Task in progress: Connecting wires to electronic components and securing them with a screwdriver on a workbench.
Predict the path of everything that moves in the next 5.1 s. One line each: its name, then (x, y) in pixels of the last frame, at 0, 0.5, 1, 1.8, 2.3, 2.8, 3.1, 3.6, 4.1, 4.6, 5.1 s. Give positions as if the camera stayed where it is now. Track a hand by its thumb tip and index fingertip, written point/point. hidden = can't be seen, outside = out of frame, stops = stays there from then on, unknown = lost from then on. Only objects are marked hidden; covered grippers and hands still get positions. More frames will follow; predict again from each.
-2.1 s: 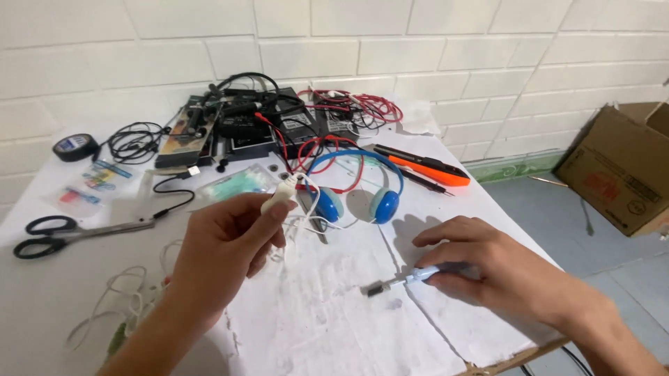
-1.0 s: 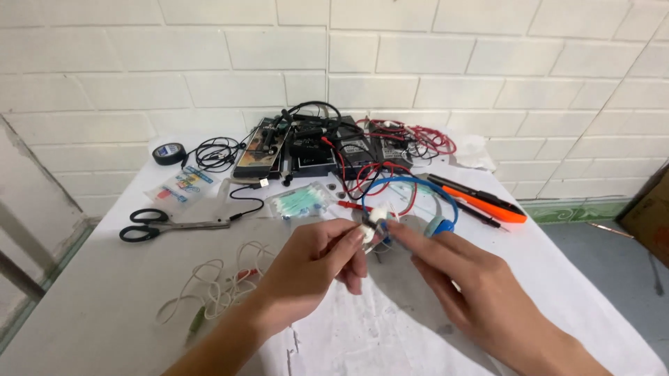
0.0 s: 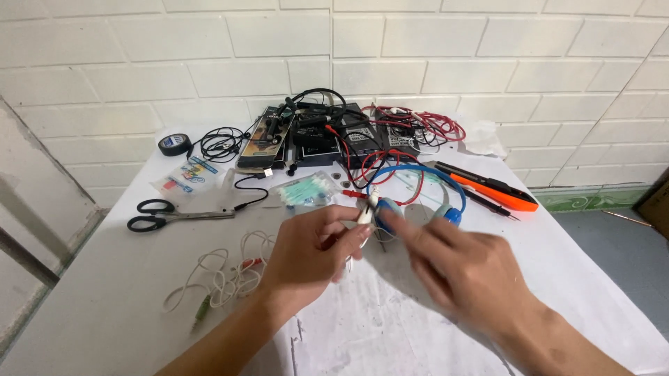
small brush with light blue handle: (380, 213) (374, 226) (382, 212) (383, 210) (387, 201) (383, 210) (380, 215) (384, 213) (388, 205) (375, 219) (373, 230)
left hand: (367, 228)/(367, 226) (371, 240)/(355, 234) (370, 239)/(370, 212) (360, 229)/(372, 228) (366, 232)/(360, 267) (354, 221)/(361, 253) (359, 225)/(349, 260) (358, 225)/(347, 258) (361, 229)/(346, 263) (364, 233)/(350, 268) (366, 242)/(337, 268)
right hand: (414, 249)/(386, 214) (405, 265)/(379, 229) (409, 248)/(389, 212) (406, 252)/(388, 218) (416, 239)/(394, 206) (413, 248)/(387, 216) (405, 255)/(385, 221) (412, 243)/(389, 214) (415, 242)/(393, 210) (409, 257)/(383, 229) (411, 262)/(384, 236)

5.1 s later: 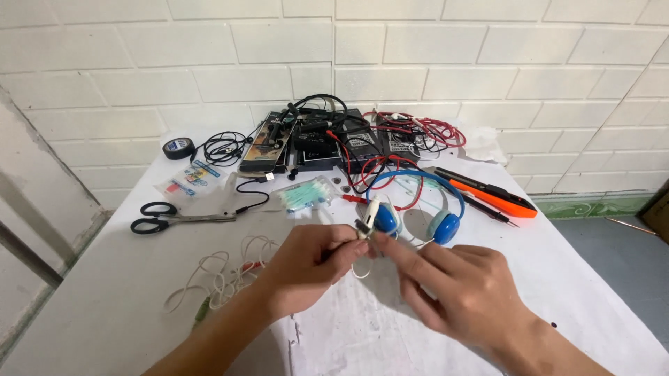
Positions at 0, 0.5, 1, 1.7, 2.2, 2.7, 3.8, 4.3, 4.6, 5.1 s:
small brush with light blue handle: (370, 233) (369, 233) (382, 219) (373, 229) (370, 232) (365, 238) (384, 220) (379, 227) (428, 186) (435, 168)
white headphone cable with inline remote: (370, 215) (373, 215) (367, 210) (368, 209) (362, 206) (362, 205) (373, 224) (375, 226) (395, 257) (429, 258)
left hand: (364, 245)/(335, 270) (361, 238)/(346, 271) (355, 228)/(364, 259) (359, 231)/(346, 267) (354, 225)/(341, 268) (357, 227)/(346, 262) (370, 241)/(352, 280) (366, 243)/(350, 282) (378, 267)/(376, 265) (395, 269)/(395, 274)
right hand: (407, 265)/(380, 239) (406, 267)/(380, 240) (415, 252)/(391, 228) (409, 265)/(380, 235) (407, 271)/(380, 242) (402, 274)/(372, 242) (412, 252)/(388, 224) (408, 261)/(385, 232) (443, 229)/(430, 188) (467, 217)/(443, 167)

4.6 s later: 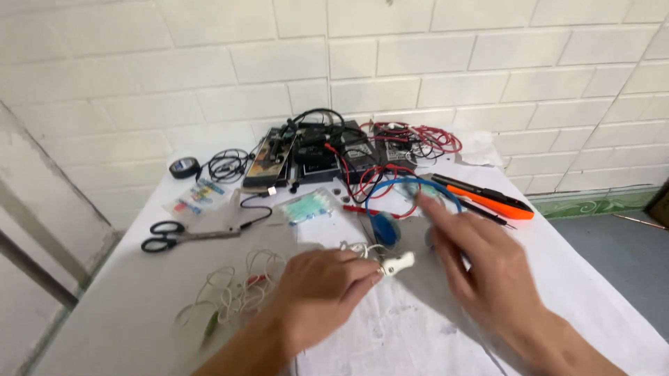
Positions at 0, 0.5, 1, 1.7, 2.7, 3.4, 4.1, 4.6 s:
small brush with light blue handle: (420, 195) (427, 178) (475, 218) (417, 319) (381, 290) (373, 298) (419, 295) (426, 305)
white headphone cable with inline remote: (394, 265) (426, 265) (415, 303) (387, 283) stops
left hand: (378, 276)/(377, 274) (394, 277)/(394, 282) (389, 315)/(382, 313) (372, 338)/(360, 292) (361, 306)/(358, 299) (364, 301)/(360, 313) (366, 303)/(365, 309) (365, 299)/(352, 316)
right hand: (438, 236)/(423, 197) (460, 224)/(434, 176) (512, 269)/(483, 218) (453, 365)/(423, 316) (400, 339)/(385, 291) (392, 340)/(379, 304) (439, 341)/(423, 290) (447, 352)/(434, 307)

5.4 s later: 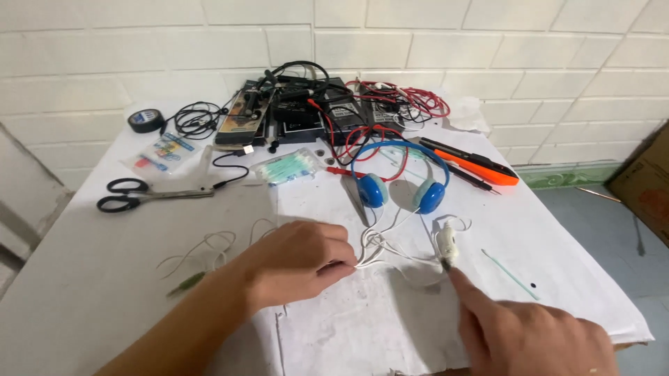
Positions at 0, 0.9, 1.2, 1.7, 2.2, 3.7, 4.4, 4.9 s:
small brush with light blue handle: (447, 267) (370, 259) (349, 266) (346, 256) (355, 247) (338, 250) (305, 287) (314, 226)
white headphone cable with inline remote: (374, 253) (373, 247) (373, 246) (366, 238) (362, 236) (287, 260) (279, 251) (262, 261)
left hand: (348, 266)/(342, 277) (326, 280)/(337, 267) (324, 255)/(307, 274) (335, 250)/(328, 258) (335, 261)/(334, 246) (265, 289)/(273, 279) (267, 302)/(263, 279) (244, 322)/(243, 311)
right hand: (463, 317)/(457, 275) (399, 309)/(379, 259) (371, 315)/(355, 268) (363, 302)/(351, 258) (364, 283)/(362, 255) (358, 283)/(333, 246) (303, 310)/(319, 296) (317, 246)/(336, 257)

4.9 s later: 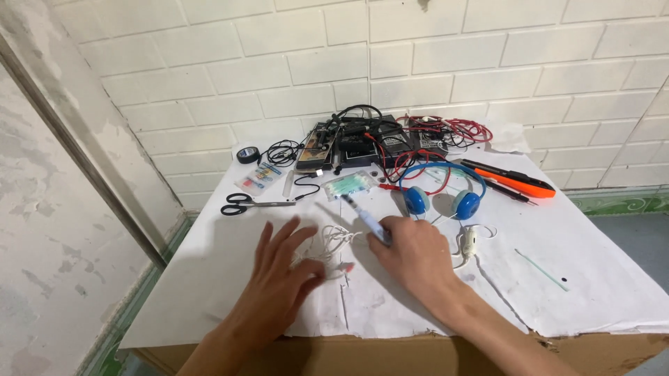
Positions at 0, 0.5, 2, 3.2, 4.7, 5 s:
small brush with light blue handle: (371, 222) (391, 222) (417, 257) (400, 251) (400, 257) (403, 249)
white headphone cable with inline remote: (334, 242) (327, 244) (396, 231) (395, 228) (401, 232) (403, 232)
left hand: (322, 284)/(321, 276) (199, 225)/(190, 216) (389, 256)/(391, 263) (371, 249)/(380, 249) stops
right hand: (373, 237)/(388, 248) (393, 238)/(408, 231) (420, 267)/(402, 249) (402, 265)/(390, 241) (402, 270)/(391, 247) (404, 263)/(392, 234)

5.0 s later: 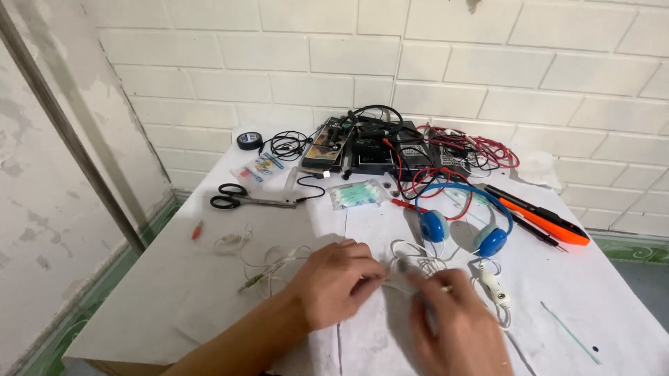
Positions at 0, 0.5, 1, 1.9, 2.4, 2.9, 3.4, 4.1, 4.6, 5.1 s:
small brush with light blue handle: (416, 284) (407, 304) (405, 302) (401, 288) (397, 282) (382, 265) (363, 268) (386, 254) (380, 258) (374, 266)
white headphone cable with inline remote: (418, 263) (424, 268) (421, 266) (433, 260) (431, 260) (448, 276) (435, 277) (398, 244) (405, 246) (414, 254)
left hand: (377, 279)/(384, 280) (377, 285)/(378, 280) (374, 282)/(366, 283) (376, 279)/(378, 280) (362, 273)/(368, 271) (363, 268)/(363, 274) (342, 275)/(348, 287) (355, 262)/(356, 260) (347, 257)/(352, 248) (349, 260)/(359, 257)
right hand: (415, 302)/(405, 264) (399, 314)/(392, 293) (393, 306)/(391, 290) (397, 300)/(389, 276) (399, 297)/(394, 277) (389, 289)/(381, 262) (358, 295)/(359, 276) (392, 275)/(385, 247) (389, 286)/(384, 258) (387, 300)/(380, 268)

